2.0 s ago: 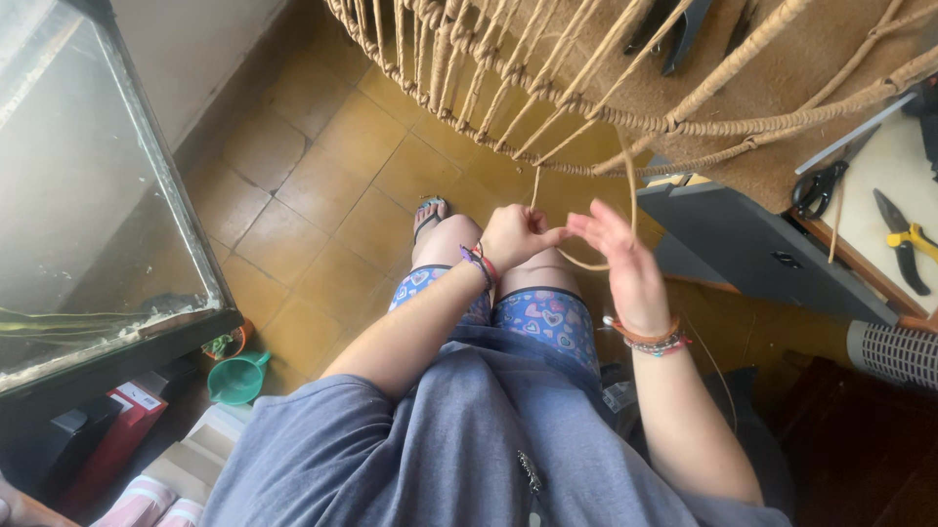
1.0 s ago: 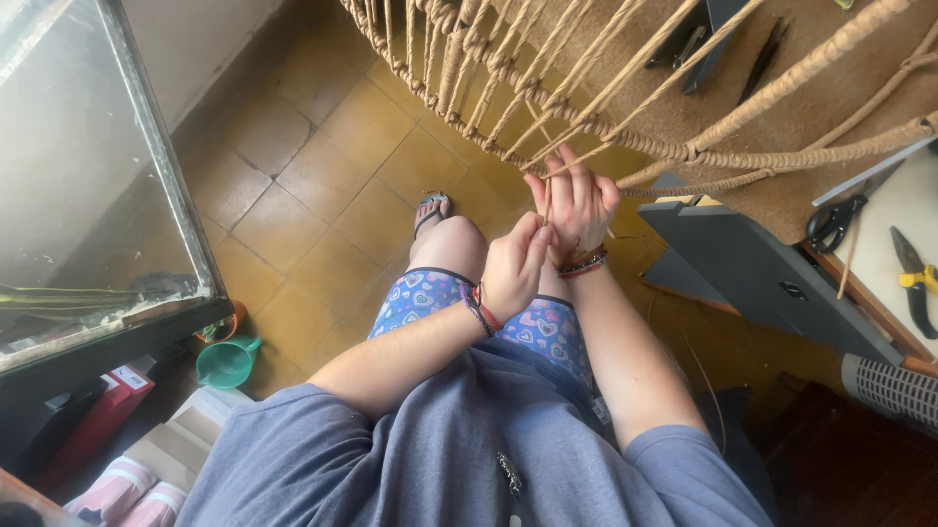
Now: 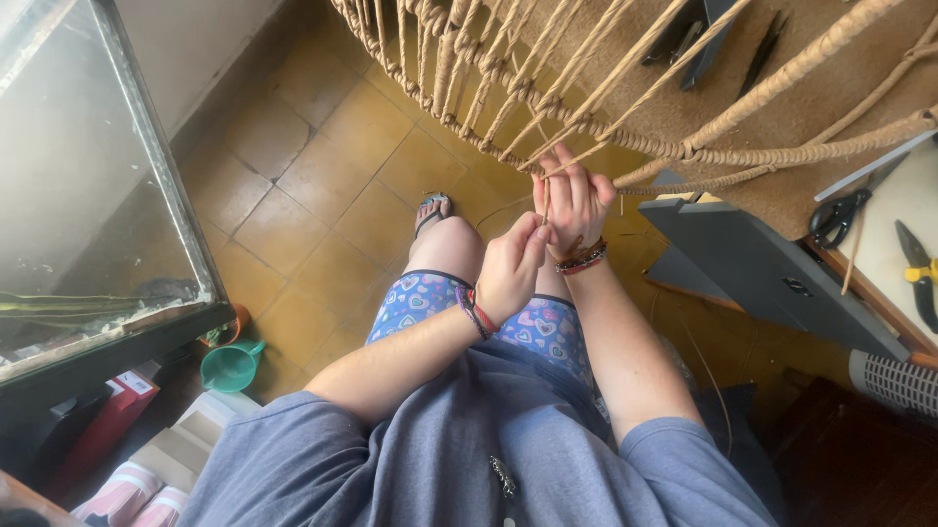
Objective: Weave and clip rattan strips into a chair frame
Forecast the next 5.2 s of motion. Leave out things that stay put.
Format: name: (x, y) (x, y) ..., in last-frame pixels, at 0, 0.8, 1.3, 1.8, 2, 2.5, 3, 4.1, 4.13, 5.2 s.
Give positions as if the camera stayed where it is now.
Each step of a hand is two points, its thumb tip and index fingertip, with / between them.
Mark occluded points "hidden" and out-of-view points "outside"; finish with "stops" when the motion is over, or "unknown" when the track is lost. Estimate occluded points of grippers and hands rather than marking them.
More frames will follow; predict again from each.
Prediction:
long thin rattan strip: (545, 202) (546, 202) (548, 200) (548, 177) (558, 206) (553, 147) (670, 68) (601, 260) (581, 273) (582, 251)
left hand: (539, 228)/(552, 243) (542, 227)/(556, 240) (541, 226)/(554, 243) (534, 183)/(543, 197) (540, 158)/(545, 172) (544, 98)/(546, 73) (667, 103)/(651, 107) (568, 262)/(555, 256) (570, 258)/(556, 240) (555, 244)/(570, 254)
right hand: (530, 173)/(540, 159) (533, 170)/(543, 160) (537, 172)/(542, 159) (575, 219)/(555, 203) (626, 260)/(604, 276) (591, 115)/(578, 137) (766, 12)/(713, 68) (614, 304)/(597, 297) (591, 311)/(581, 306) (677, 303)/(628, 242)

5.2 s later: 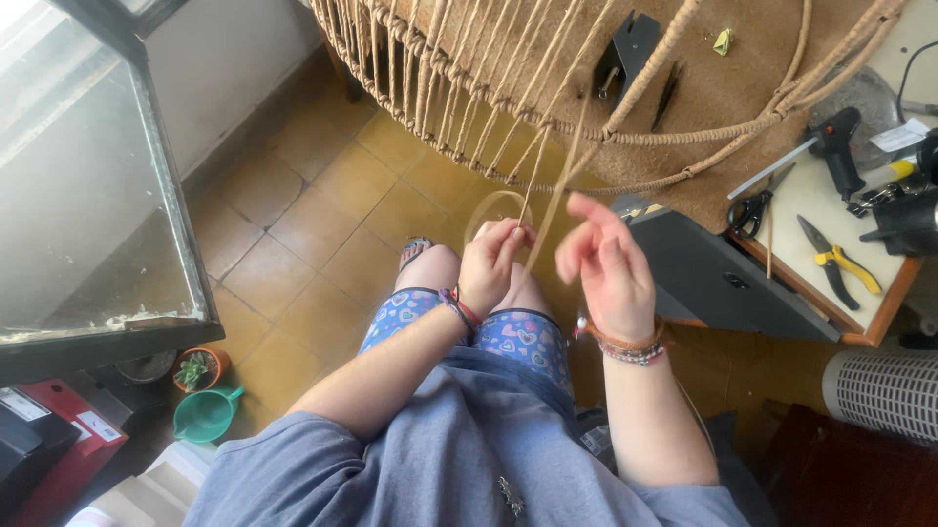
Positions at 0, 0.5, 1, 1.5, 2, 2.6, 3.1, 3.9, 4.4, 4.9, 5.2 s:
long thin rattan strip: (539, 234) (527, 235) (610, 280) (600, 184) outside outside (719, 103) (618, 143) (445, 166) (445, 107) outside
left hand: (516, 229)/(530, 239) (511, 230)/(524, 195) (538, 202)/(542, 149) (582, 155)/(596, 136) outside outside (629, 136)/(590, 166) (561, 127)/(590, 31) (592, 139)/(607, 60) (646, 105)/(623, 91) outside
right hand: (606, 242)/(569, 209) (544, 265)/(522, 258) (667, 80)/(642, 90) outside outside outside outside (655, 229)/(642, 244) (832, 22)/outside outside outside

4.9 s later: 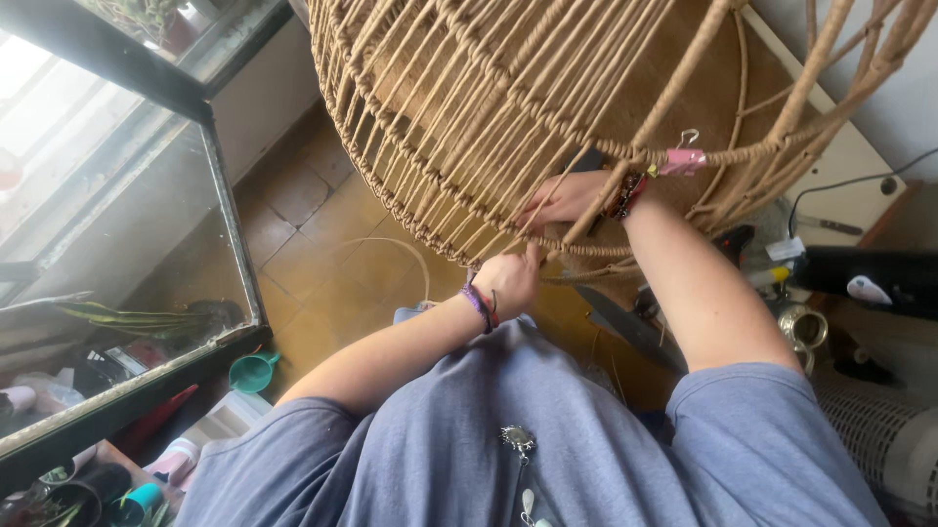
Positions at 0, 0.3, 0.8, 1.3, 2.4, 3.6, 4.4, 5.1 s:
long thin rattan strip: (418, 259) (556, 254) (592, 187) (536, 291) (532, 331) (534, 228) (562, 199) (651, 250)
left hand: (538, 273)/(533, 252) (559, 234)/(549, 237) (650, 111)/(624, 109) (651, 136)/(625, 135) (488, 278)/(526, 242) unknown
right hand: (527, 222)/(525, 229) (586, 137)/(570, 145) (608, 150)/(608, 133) (601, 225)/(583, 200) (527, 340)/(520, 385) (647, 62)/(657, 71) (618, 132)/(620, 164) (605, 203)/(603, 188)

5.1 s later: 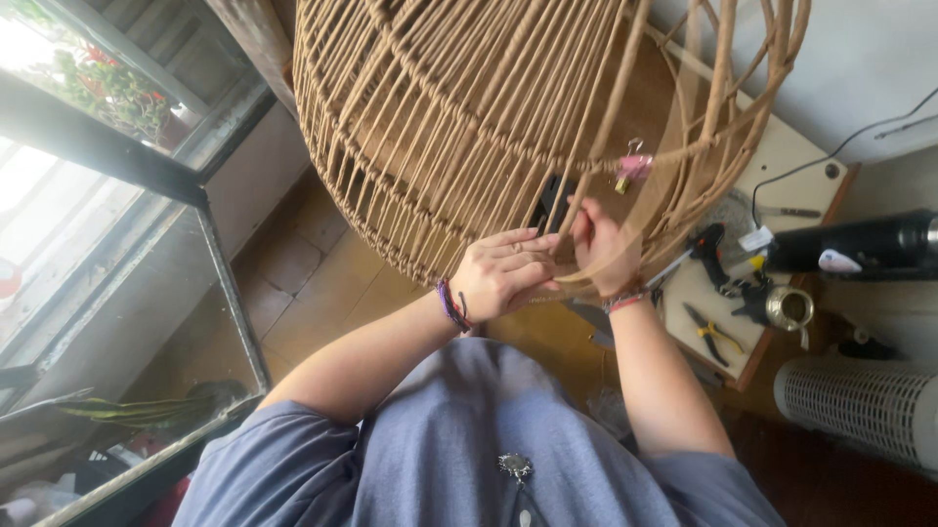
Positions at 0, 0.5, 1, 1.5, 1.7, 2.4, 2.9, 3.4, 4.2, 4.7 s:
long thin rattan strip: (623, 246) (669, 412) (551, 439) (513, 414) (572, 387) (612, 284) (597, 318) (613, 249) (522, 456) (537, 445)
left hand: (566, 287)/(553, 277) (522, 345)/(512, 338) (502, 337)/(516, 336) (540, 238)/(544, 201) (528, 238)/(545, 207) (556, 216)/(555, 195) (615, 95)/(596, 112) (542, 302)/(530, 317) (488, 316)/(506, 296) (506, 298)/(515, 268)
right hand: (577, 217)/(572, 203) (570, 238)/(572, 234) (529, 250)/(531, 267) (533, 271)/(533, 273) (537, 280)/(534, 278) (563, 101)/(567, 94) (598, 120)/(591, 129) (551, 233)/(553, 229) (549, 232)/(554, 226) (568, 249)/(570, 236)

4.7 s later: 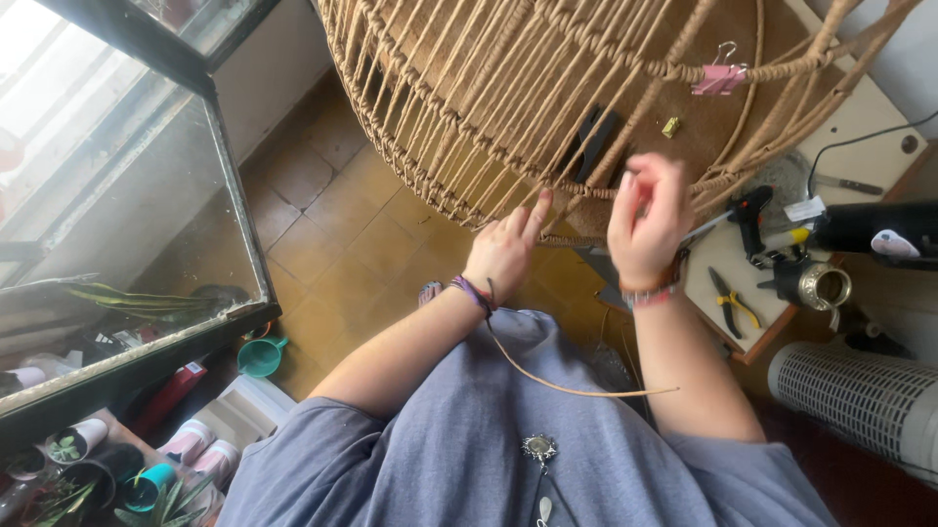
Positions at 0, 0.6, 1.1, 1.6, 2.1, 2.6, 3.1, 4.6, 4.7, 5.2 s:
long thin rattan strip: (542, 382) (491, 337) (567, 214) (565, 214) (529, 228) (526, 232) (531, 222) (512, 232) (512, 236) (506, 244)
left hand: (531, 226)/(548, 193) (575, 227)/(585, 189) (549, 196)/(581, 198) (531, 228)/(543, 233) (515, 242)/(521, 240) (515, 241)/(519, 246) (529, 223)/(533, 234) (494, 248)/(495, 246) (493, 252)/(495, 253) (492, 264)/(487, 266)
right hand: (618, 172)/(622, 158) (590, 195)/(572, 161) (561, 233)/(549, 228) (625, 315)/(606, 315) (566, 292)/(558, 288) (538, 246)/(534, 237) (520, 254)/(518, 219) (510, 310)/(505, 302) (509, 308)/(505, 299) (515, 303)/(511, 293)

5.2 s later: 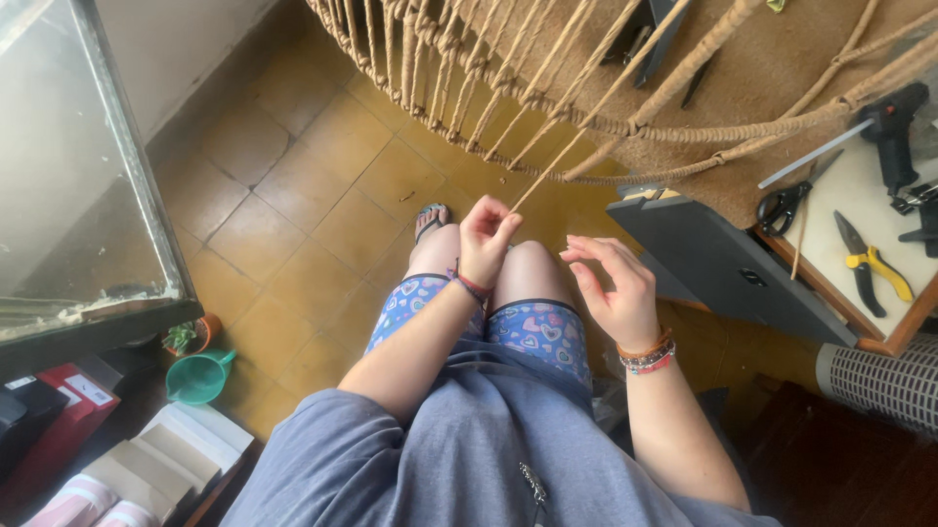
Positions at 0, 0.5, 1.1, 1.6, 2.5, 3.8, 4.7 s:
left hand: (520, 212)/(511, 216) (532, 180)/(539, 166) (528, 179)/(529, 191) (533, 138)/(536, 130) (535, 183)/(536, 191) (536, 172)/(533, 166) (525, 166)/(525, 168)
right hand: (575, 261)/(569, 242) (566, 237)/(561, 216) (536, 195)/(547, 160) (529, 198)/(533, 165) (521, 210)/(509, 199) (566, 187)/(539, 177) (552, 187)/(546, 167)

